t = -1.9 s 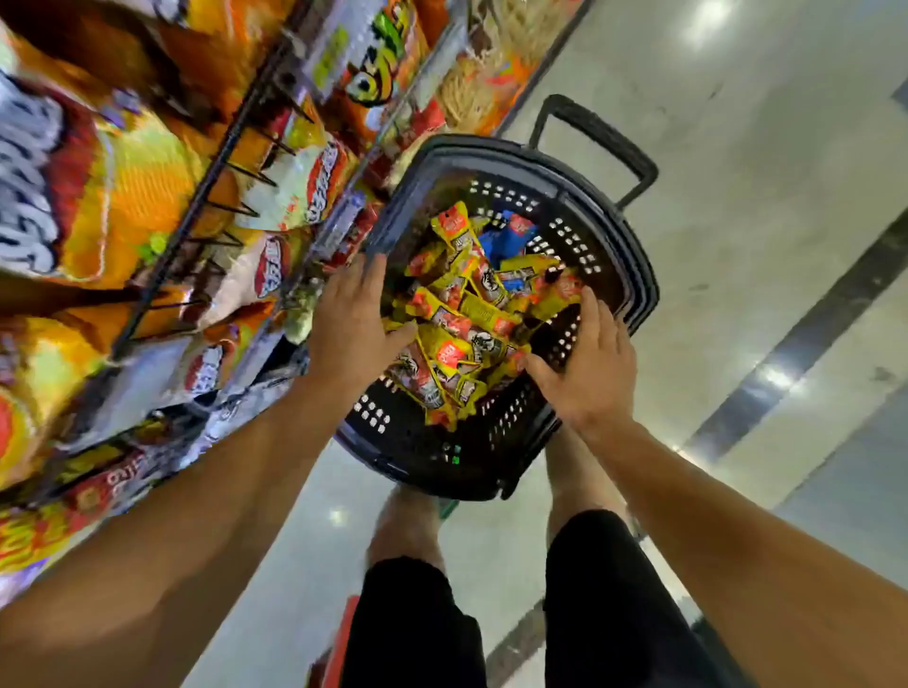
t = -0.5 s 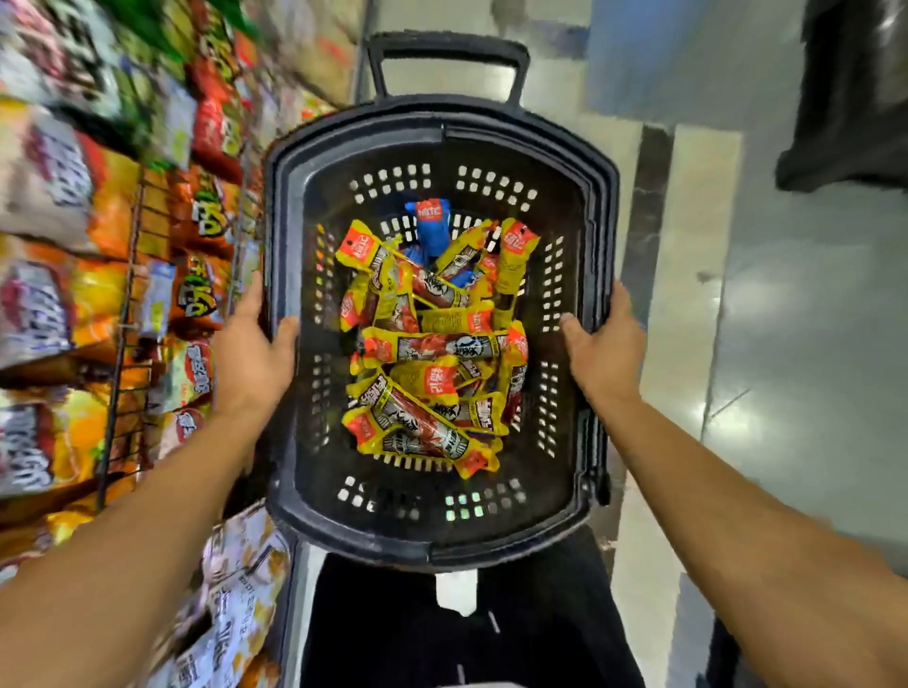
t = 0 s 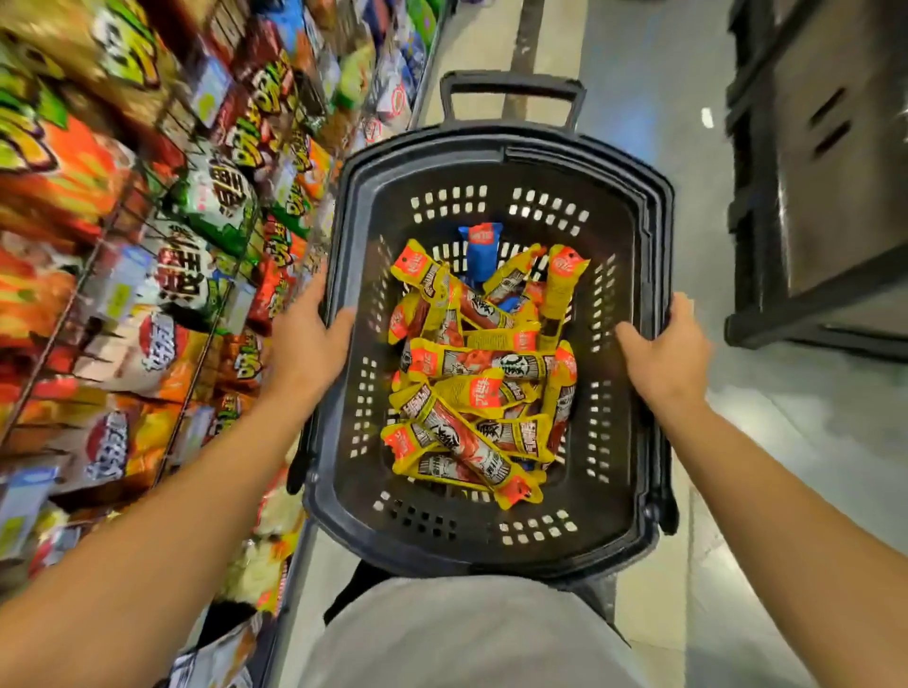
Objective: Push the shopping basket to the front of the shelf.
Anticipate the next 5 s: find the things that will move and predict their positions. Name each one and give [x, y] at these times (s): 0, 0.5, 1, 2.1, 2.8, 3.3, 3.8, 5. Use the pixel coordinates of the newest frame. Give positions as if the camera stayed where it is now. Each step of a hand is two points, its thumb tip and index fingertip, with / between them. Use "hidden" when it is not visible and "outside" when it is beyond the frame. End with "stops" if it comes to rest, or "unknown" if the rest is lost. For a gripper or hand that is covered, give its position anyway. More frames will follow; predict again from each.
black shopping basket: [485, 355] [523, 181] [574, 41] outside outside outside outside outside
left hand: [348, 306]/[315, 266] [417, 87]/[394, 53] outside outside outside outside outside outside
right hand: [624, 322]/[661, 305] [661, 102]/[709, 90] outside outside outside outside outside outside

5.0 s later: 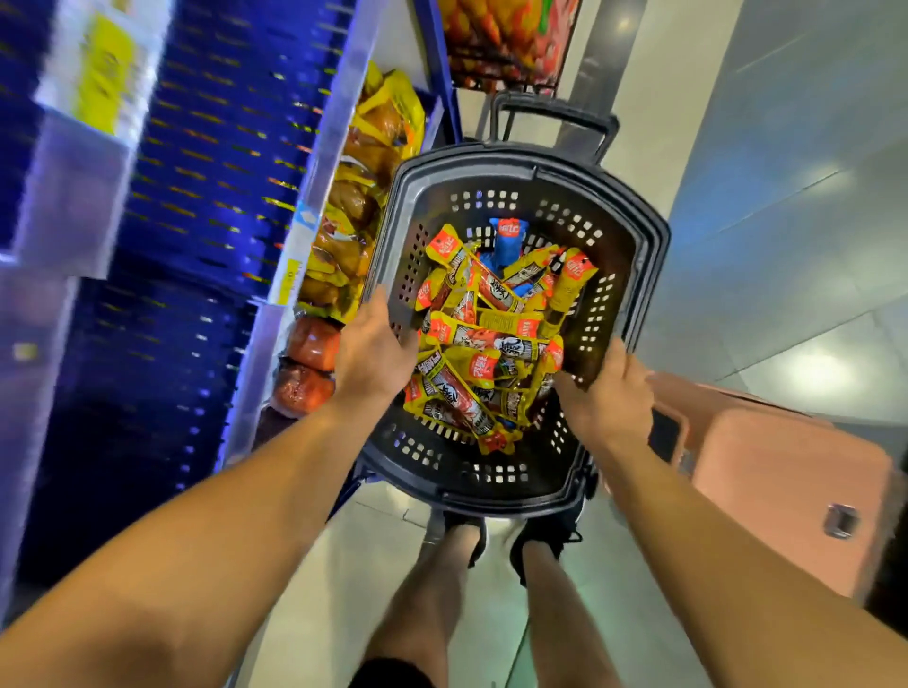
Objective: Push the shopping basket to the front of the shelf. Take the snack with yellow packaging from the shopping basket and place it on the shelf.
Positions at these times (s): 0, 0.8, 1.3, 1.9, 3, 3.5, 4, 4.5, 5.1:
black shopping basket: [504, 329] [480, 316] stops
yellow snack packet: [492, 340] hidden hidden hidden [513, 371] [565, 392] [500, 353] [420, 358] [431, 353]
yellow snack packet: hidden hidden hidden hidden hidden [532, 380] [532, 380] [488, 356] [487, 338]
left hand: [414, 327]/[383, 285] outside unknown
right hand: [559, 367]/[615, 338] outside unknown

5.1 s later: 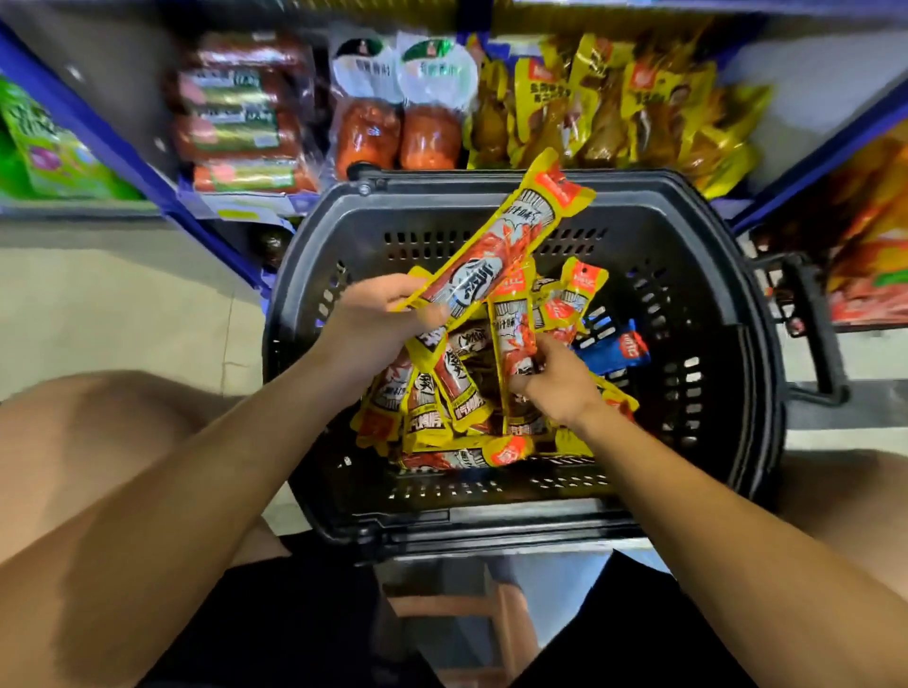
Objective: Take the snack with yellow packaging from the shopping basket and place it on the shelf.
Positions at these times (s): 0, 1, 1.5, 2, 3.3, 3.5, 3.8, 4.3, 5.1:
yellow snack packet: [485, 262] outside outside outside outside outside outside outside hidden
yellow snack packet: [516, 348] outside outside outside outside outside outside outside hidden
left hand: [445, 311]/[450, 295] [668, 92]/[679, 69] outside outside outside outside outside [865, 45]/outside [477, 307]/[455, 243]
right hand: [509, 379]/[512, 348] [895, 163]/outside outside outside outside outside outside [859, 140]/outside [537, 317]/[542, 264]

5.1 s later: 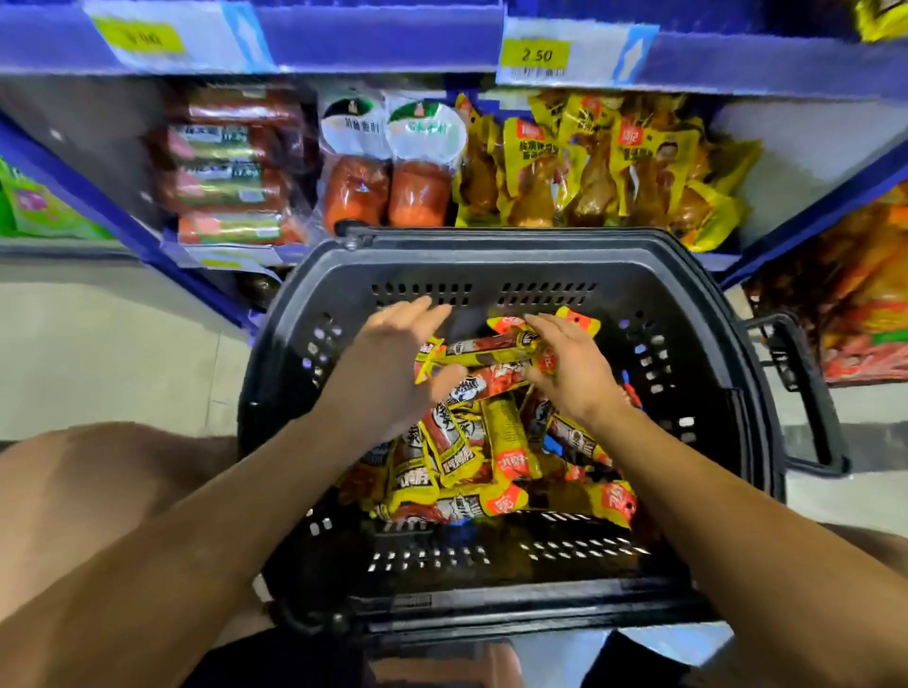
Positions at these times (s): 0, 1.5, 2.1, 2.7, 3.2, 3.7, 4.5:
yellow snack packet: [482, 348] [495, 353] [473, 356] [426, 369] [412, 366] [433, 358] [516, 288]
yellow snack packet: [485, 382] [485, 382] [485, 382] [494, 375] [490, 365] [553, 322] [803, 258]
left hand: [462, 370]/[441, 303] [444, 330]/[445, 326] [445, 331]/[440, 314] [439, 359]/[439, 345] [428, 364]/[429, 345] [433, 337]/[459, 349] [539, 294]/[565, 296]
right hand: [526, 371]/[531, 317] [546, 395]/[555, 345] [506, 413]/[499, 406] [537, 360]/[566, 341] [507, 343]/[536, 339] [599, 287]/[606, 286] [767, 324]/[754, 282]

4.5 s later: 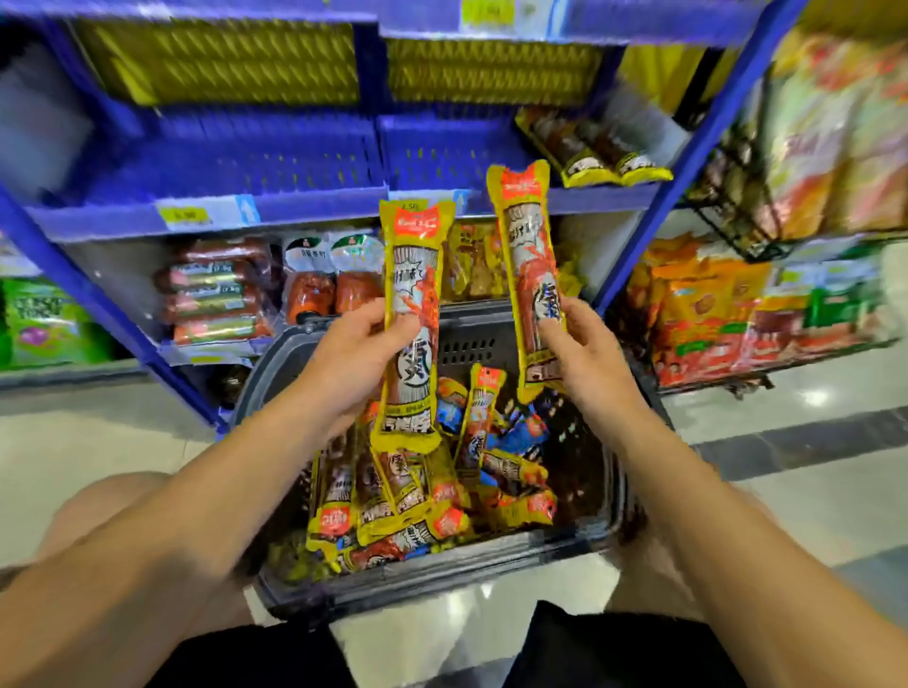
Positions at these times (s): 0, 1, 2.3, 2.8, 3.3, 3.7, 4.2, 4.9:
yellow snack packet: [411, 326] [432, 220] [488, 246] [458, 168] [460, 153] [472, 146] stops
yellow snack packet: [531, 281] [517, 132] [546, 84] [546, 84] [544, 118] [535, 130] [529, 140] [521, 154]
left hand: [415, 318]/[428, 316] [437, 199]/[449, 201] [494, 252]/[499, 223] [458, 172]/[424, 146] [465, 180]/[462, 135] [498, 182]/[479, 146] [504, 184]/[483, 146] [489, 221]/[473, 174]
right hand: [536, 318]/[530, 301] [528, 151]/[542, 139] [518, 139]/[538, 102] [549, 126]/[572, 98] [532, 167]/[539, 139] [528, 188]/[539, 147] [536, 183]/[541, 143] [505, 236]/[514, 187]

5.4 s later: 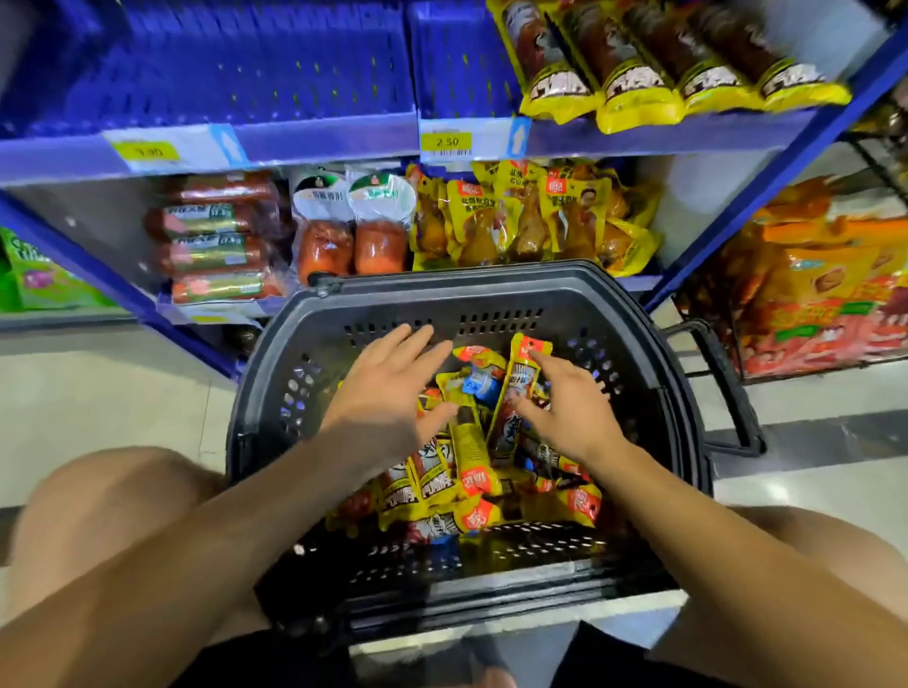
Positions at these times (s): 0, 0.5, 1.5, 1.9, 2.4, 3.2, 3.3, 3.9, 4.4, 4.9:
yellow snack packet: [516, 397] [512, 397] [412, 363] [410, 370] [412, 366] [391, 359] [382, 341] [418, 134] [446, 74] [470, 57]
yellow snack packet: [487, 365] [487, 365] [487, 365] [492, 367] [502, 349] [553, 349] [587, 328] [673, 141] [664, 91] [648, 82]
left hand: [459, 401]/[449, 332] [452, 412]/[439, 357] [414, 411]/[414, 392] [409, 415]/[408, 397] [419, 394]/[423, 386] [403, 415]/[419, 395] [391, 397]/[411, 378] [451, 235]/[426, 160] [438, 131]/[436, 45] [484, 112]/[467, 45]
right hand: [513, 396]/[533, 349] [505, 386]/[522, 381] [475, 375]/[496, 342] [482, 379]/[483, 353] [523, 314]/[517, 317] [485, 402]/[508, 359] [515, 396]/[543, 356] [633, 240]/[668, 188] [624, 176]/[651, 120] [609, 154]/[627, 112]

